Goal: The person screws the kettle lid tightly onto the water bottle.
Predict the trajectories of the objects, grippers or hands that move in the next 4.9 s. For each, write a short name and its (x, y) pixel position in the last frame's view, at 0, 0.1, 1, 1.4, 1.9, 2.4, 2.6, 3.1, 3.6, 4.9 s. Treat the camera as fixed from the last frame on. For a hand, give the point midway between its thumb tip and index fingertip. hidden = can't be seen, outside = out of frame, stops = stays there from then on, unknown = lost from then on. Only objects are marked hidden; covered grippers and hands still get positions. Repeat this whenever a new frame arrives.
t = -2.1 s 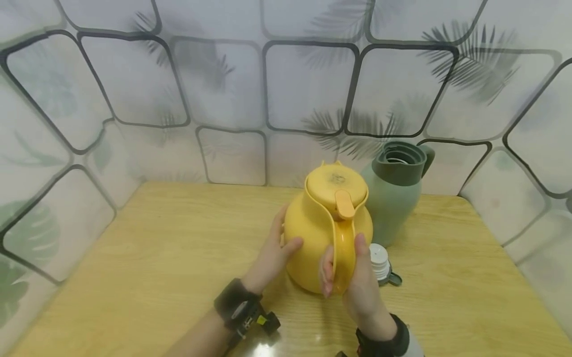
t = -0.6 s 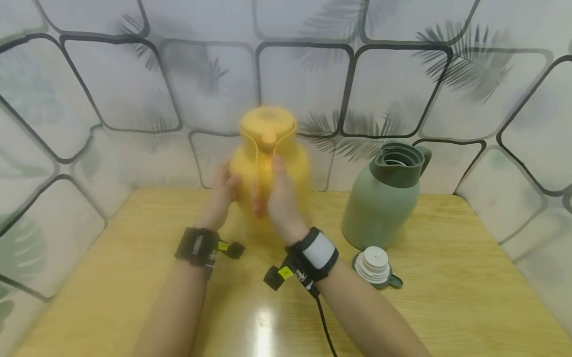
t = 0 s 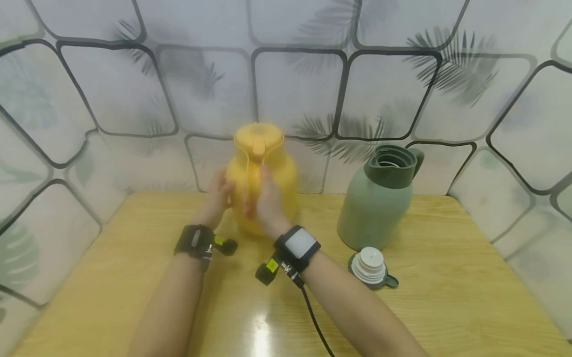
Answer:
green thermos jug: (377, 199) (377, 199) (377, 199) (377, 199) (377, 199) (377, 199) (377, 199) (377, 199) (377, 199) (390, 193)
left hand: (235, 172) (235, 174) (235, 176) (235, 177) (239, 187) (248, 218) (266, 250) (321, 237) (373, 202) (371, 197)
right hand: (257, 178) (257, 180) (257, 181) (256, 181) (261, 192) (295, 211) (327, 214) (451, 177) (456, 146) unknown

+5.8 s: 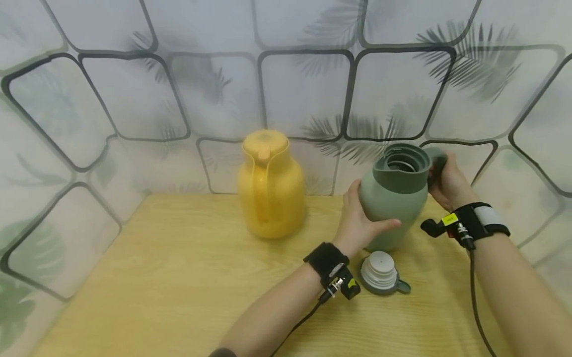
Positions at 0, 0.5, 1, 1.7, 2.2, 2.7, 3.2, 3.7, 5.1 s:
green thermos jug: (394, 195) (388, 180) (369, 180) (348, 229) (338, 238) (335, 241) (334, 244) (334, 242) (334, 238)
left hand: (380, 197) (370, 179) (354, 173) (330, 215) (321, 224) (318, 226) (316, 228) (319, 240) (312, 234)

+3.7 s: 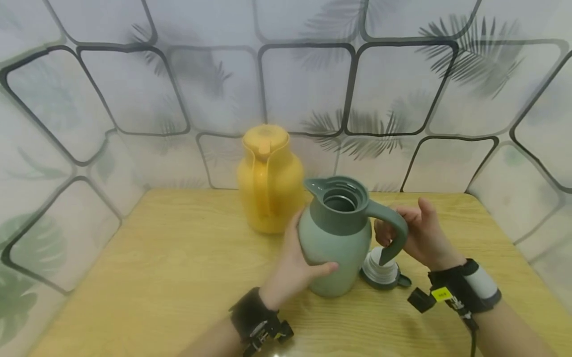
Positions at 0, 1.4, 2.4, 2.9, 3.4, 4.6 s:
green thermos jug: (334, 237) (334, 233) (325, 230) stops
left hand: (319, 234) (312, 229) (304, 219) (300, 220) (300, 224) (326, 254)
right hand: (403, 216) (387, 233) (349, 241) (335, 242) (330, 240) (363, 243)

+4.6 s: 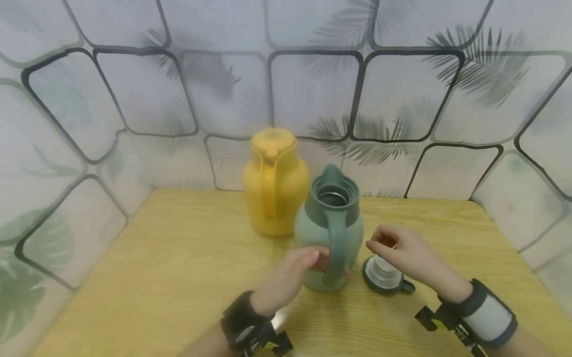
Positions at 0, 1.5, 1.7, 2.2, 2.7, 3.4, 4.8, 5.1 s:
green lid with white stopper: (383, 274) (381, 272) (381, 272) (380, 270) (381, 261) (392, 236) (413, 194) (420, 181)
left hand: (331, 256) (342, 277) stops
right hand: (368, 246) (374, 265) (374, 268) (376, 270) (378, 259) (387, 235) (397, 184) (400, 170)

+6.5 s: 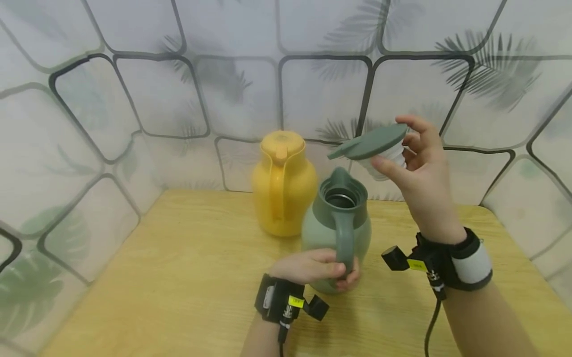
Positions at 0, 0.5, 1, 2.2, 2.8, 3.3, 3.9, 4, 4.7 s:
green lid with white stopper: (379, 149) (361, 154) (349, 170) (344, 182) (343, 186) stops
right hand: (385, 140) (370, 150) (359, 167) (353, 183) (352, 188) (351, 189) (351, 186) (351, 186) (353, 193)

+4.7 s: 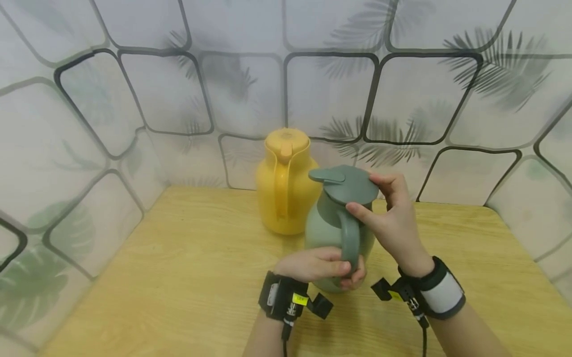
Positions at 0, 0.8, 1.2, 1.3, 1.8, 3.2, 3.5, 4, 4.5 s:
right hand: (359, 192) (346, 189) (341, 191) (342, 191) (342, 192) (335, 187) (336, 184) (340, 193) (345, 199)

